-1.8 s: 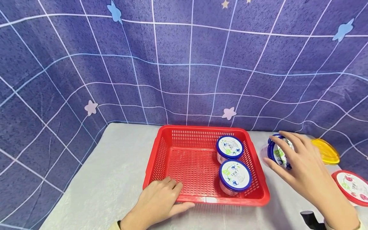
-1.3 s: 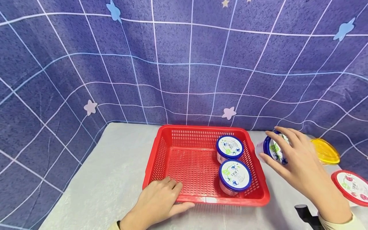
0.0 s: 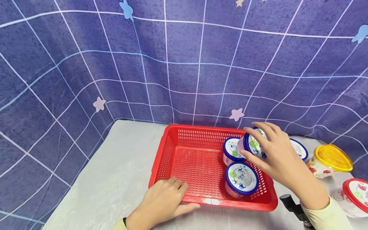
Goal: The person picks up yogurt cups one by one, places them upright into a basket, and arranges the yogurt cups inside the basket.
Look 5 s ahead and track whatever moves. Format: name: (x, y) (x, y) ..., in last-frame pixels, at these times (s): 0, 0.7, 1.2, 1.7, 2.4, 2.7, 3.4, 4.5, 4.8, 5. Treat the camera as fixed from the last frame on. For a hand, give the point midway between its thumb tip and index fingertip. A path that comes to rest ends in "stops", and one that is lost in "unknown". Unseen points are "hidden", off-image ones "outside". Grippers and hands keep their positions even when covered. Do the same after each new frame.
blue-lidded yogurt cup: (252, 144) (235, 142) (226, 139) (214, 140) (206, 146) (206, 148) stops
right hand: (239, 142) (222, 138) (212, 136) (201, 138) (193, 143) (193, 144) (193, 144) (197, 147) (201, 149) (206, 146)

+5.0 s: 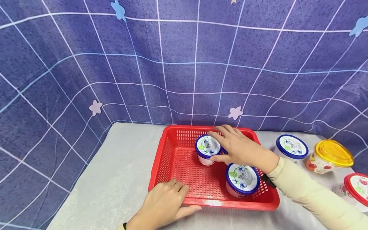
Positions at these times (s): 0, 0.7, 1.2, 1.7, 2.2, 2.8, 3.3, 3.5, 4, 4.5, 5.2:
right hand: (205, 146) (221, 146) (231, 148) (238, 149) (245, 146) (254, 143) (259, 140) (262, 138) (268, 137) (274, 137) (274, 138)

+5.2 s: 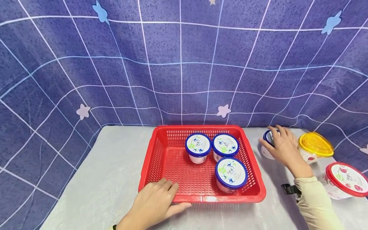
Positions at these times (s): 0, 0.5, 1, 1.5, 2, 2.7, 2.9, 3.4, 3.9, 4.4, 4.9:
blue-lidded yogurt cup: (274, 144) (272, 144) (272, 144) (273, 144) (271, 142) (273, 138) (274, 138) (272, 136) (272, 136) (271, 137) (265, 140)
right hand: (260, 134) (259, 135) (260, 136) (262, 136) (261, 134) (261, 131) (261, 131) (259, 132) (259, 132) (257, 133) (251, 137)

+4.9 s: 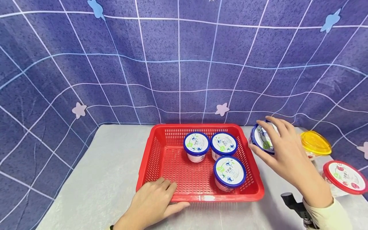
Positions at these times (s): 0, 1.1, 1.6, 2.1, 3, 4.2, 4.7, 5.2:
blue-lidded yogurt cup: (265, 139) (248, 148) (234, 151) (232, 153) (211, 159) (197, 169) (195, 172) (196, 174)
right hand: (250, 135) (231, 147) (218, 152) (215, 153) (193, 163) (180, 174) (177, 177) (178, 179)

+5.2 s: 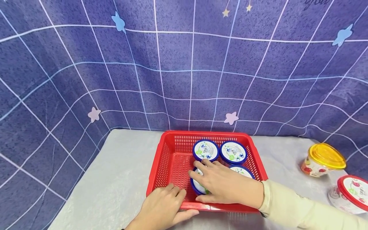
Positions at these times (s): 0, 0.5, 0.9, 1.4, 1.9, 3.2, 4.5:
right hand: (188, 186) (189, 187) (188, 186) (196, 178) (208, 173) (228, 173) (250, 161)

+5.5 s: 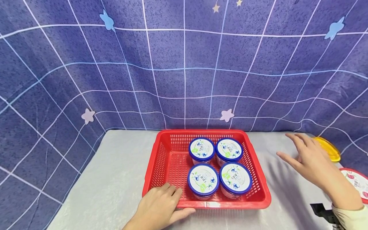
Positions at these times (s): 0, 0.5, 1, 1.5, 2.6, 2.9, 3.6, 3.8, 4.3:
yellow-lidded yogurt cup: (323, 152) (323, 152) (323, 152) (314, 154) (313, 154) (313, 153) (311, 149) (305, 145) (295, 140)
right hand: (278, 143) (288, 139) (294, 140) (297, 140) (302, 144) (300, 145) (298, 141) (293, 139) (284, 137)

